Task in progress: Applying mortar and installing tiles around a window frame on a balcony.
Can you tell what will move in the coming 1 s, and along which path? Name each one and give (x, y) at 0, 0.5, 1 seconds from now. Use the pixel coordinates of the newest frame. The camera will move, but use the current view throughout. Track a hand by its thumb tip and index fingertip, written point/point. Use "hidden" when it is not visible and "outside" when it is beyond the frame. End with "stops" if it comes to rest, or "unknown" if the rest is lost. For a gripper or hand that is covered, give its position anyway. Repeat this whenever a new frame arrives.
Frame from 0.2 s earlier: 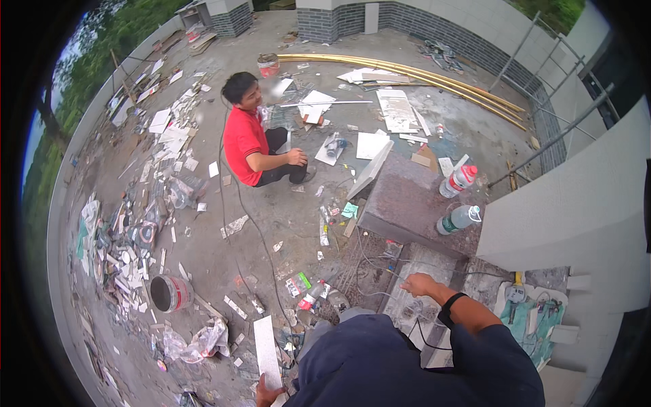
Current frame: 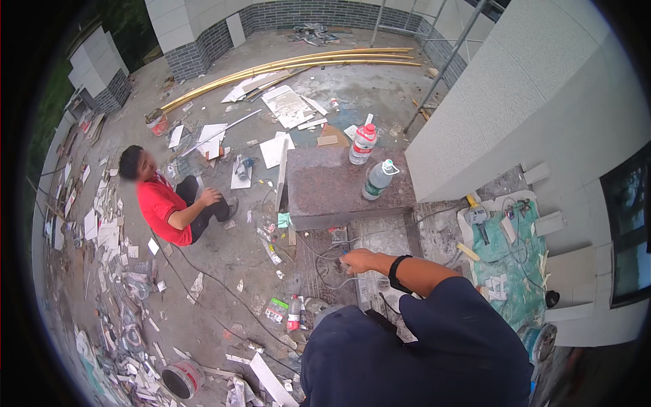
long white tile strip: (273, 384) (253, 353) (264, 366)
left hand: (288, 392)/(264, 376) (275, 388)/(250, 371) (289, 393)/(265, 384)
right hand: (346, 273)/(351, 265) (399, 297)/(402, 292) (384, 280)/(392, 277)

